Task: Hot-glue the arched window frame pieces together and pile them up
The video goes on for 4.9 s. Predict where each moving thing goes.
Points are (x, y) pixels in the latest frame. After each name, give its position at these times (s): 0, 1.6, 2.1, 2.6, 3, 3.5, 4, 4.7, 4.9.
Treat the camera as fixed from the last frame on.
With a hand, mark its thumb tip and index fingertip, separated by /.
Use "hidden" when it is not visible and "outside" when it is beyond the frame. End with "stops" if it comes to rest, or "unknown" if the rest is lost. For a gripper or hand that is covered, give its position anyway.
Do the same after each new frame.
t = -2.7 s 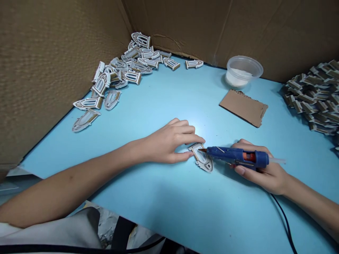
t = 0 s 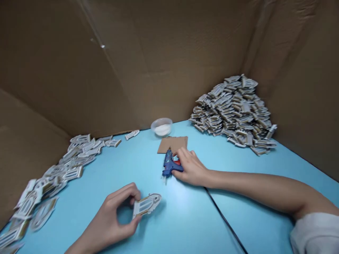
blue hot glue gun: (169, 164) hidden (177, 165) (160, 175) stops
white and gold arched window frame: (147, 205) (246, 73) (252, 69) hidden hidden hidden hidden hidden hidden
white and gold arched window frame: hidden hidden hidden hidden hidden (85, 153) (109, 163) (138, 170) (142, 174)
left hand: (142, 211)/(136, 206) (239, 77)/(231, 74) (199, 121)/(188, 129) (86, 182)/(73, 198) (97, 172)/(94, 177) (91, 166)/(90, 165) (84, 167)/(81, 165) (110, 165)/(106, 162) (115, 163)/(110, 160)

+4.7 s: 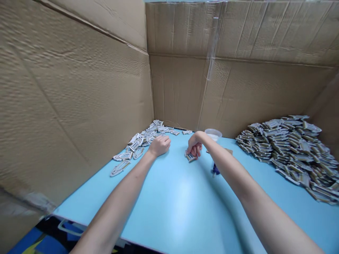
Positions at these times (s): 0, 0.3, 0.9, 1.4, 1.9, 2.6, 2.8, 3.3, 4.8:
white and gold arched window frame: (191, 156) (192, 160) (192, 160) (192, 160) (192, 160) (192, 160) (192, 160) (192, 161) (209, 173)
left hand: (173, 144)/(170, 141) (174, 145)/(172, 142) (175, 144)/(173, 140) (176, 143)/(174, 139) (178, 140)/(174, 141) (177, 139)/(173, 143) (184, 144)/(180, 149) (195, 152)/(194, 152) (215, 183)/(212, 158)
right hand: (187, 155)/(191, 156) (190, 153)/(193, 154) (199, 133)/(201, 131) (203, 132)/(206, 130) unknown

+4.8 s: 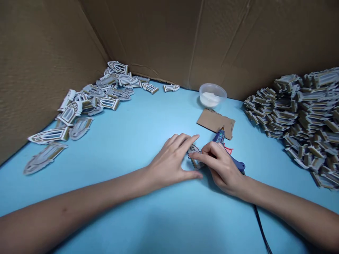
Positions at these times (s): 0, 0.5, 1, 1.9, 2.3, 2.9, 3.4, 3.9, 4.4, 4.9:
blue hot glue gun: (221, 143) (221, 143) (221, 143) (222, 145) (223, 149) (252, 143) (237, 166) (230, 166) stops
white and gold arched window frame: (195, 157) (194, 162) (195, 162) (197, 162) (197, 162) (199, 162) (200, 167) stops
small translucent white window pane: hidden (197, 161) (197, 162) (196, 164) (198, 164) (200, 165) (203, 168) stops
left hand: (201, 175)/(202, 138) (196, 174)/(204, 145) (198, 175)/(206, 147) (188, 160)/(199, 157) (190, 162)/(201, 158) (192, 164)/(202, 158) (198, 173)/(199, 157) (198, 174)/(199, 158) (197, 172)/(199, 157) (196, 169)/(200, 158)
right hand: (207, 161)/(193, 160) (205, 165)/(202, 169) (200, 162)/(199, 164) (217, 154)/(224, 137) (227, 160)/(231, 139) (252, 156)/(238, 155) (237, 172)/(231, 176) (228, 172)/(229, 179) (226, 172)/(229, 179) (226, 172)/(233, 180)

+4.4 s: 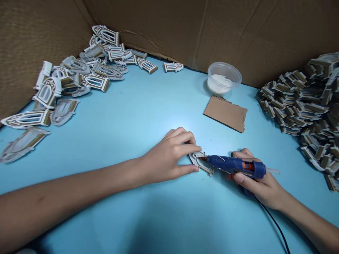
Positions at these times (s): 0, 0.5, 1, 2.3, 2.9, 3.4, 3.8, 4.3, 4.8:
blue hot glue gun: (237, 166) (237, 166) (237, 166) (258, 162) (265, 154) (265, 155) (262, 155) (250, 178) (237, 173)
white and gold arched window frame: (202, 162) (202, 163) (202, 163) (206, 167) (204, 172) (203, 172) (204, 170) (204, 168) (203, 167)
left hand: (199, 170)/(202, 153) (197, 166)/(203, 153) (197, 166)/(202, 153) (199, 171)/(204, 157) (194, 175)/(204, 171) (192, 166)/(210, 162) (196, 169)/(199, 164) (197, 172)/(207, 155) (195, 170)/(203, 157)
right hand: (232, 172)/(234, 178) (231, 172)/(238, 180) (231, 171)/(239, 180) (263, 171)/(239, 173) (265, 157)/(245, 162) (262, 160)/(243, 164) (261, 162)/(242, 164) (246, 190)/(243, 190) (230, 179)/(237, 187)

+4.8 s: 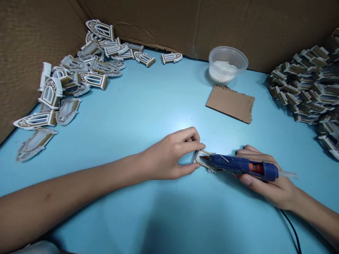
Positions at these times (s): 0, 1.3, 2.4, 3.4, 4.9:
blue hot glue gun: (244, 167) (244, 165) (245, 165) (273, 143) (249, 136)
white and gold arched window frame: (207, 161) (208, 163) (209, 162) (211, 165) outside
left hand: (199, 164)/(206, 150) (198, 163)/(207, 151) (200, 165)/(207, 151) (201, 171)/(205, 154) outside
right hand: (236, 173)/(245, 181) (236, 171)/(245, 178) (236, 172)/(246, 179) (256, 150)/(253, 148) (294, 150)/(284, 140)

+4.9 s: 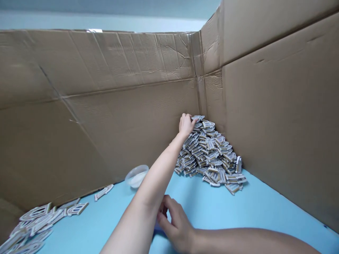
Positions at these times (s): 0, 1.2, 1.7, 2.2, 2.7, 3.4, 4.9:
white and gold arched window frame: (104, 192) (104, 192) (94, 201) outside outside outside outside
left hand: (197, 120)/(193, 119) outside outside outside (99, 215)/(102, 215) (144, 170)/(141, 168) outside
right hand: (157, 218)/(156, 213) (113, 244)/(115, 241) (81, 229)/(85, 216) outside outside outside outside

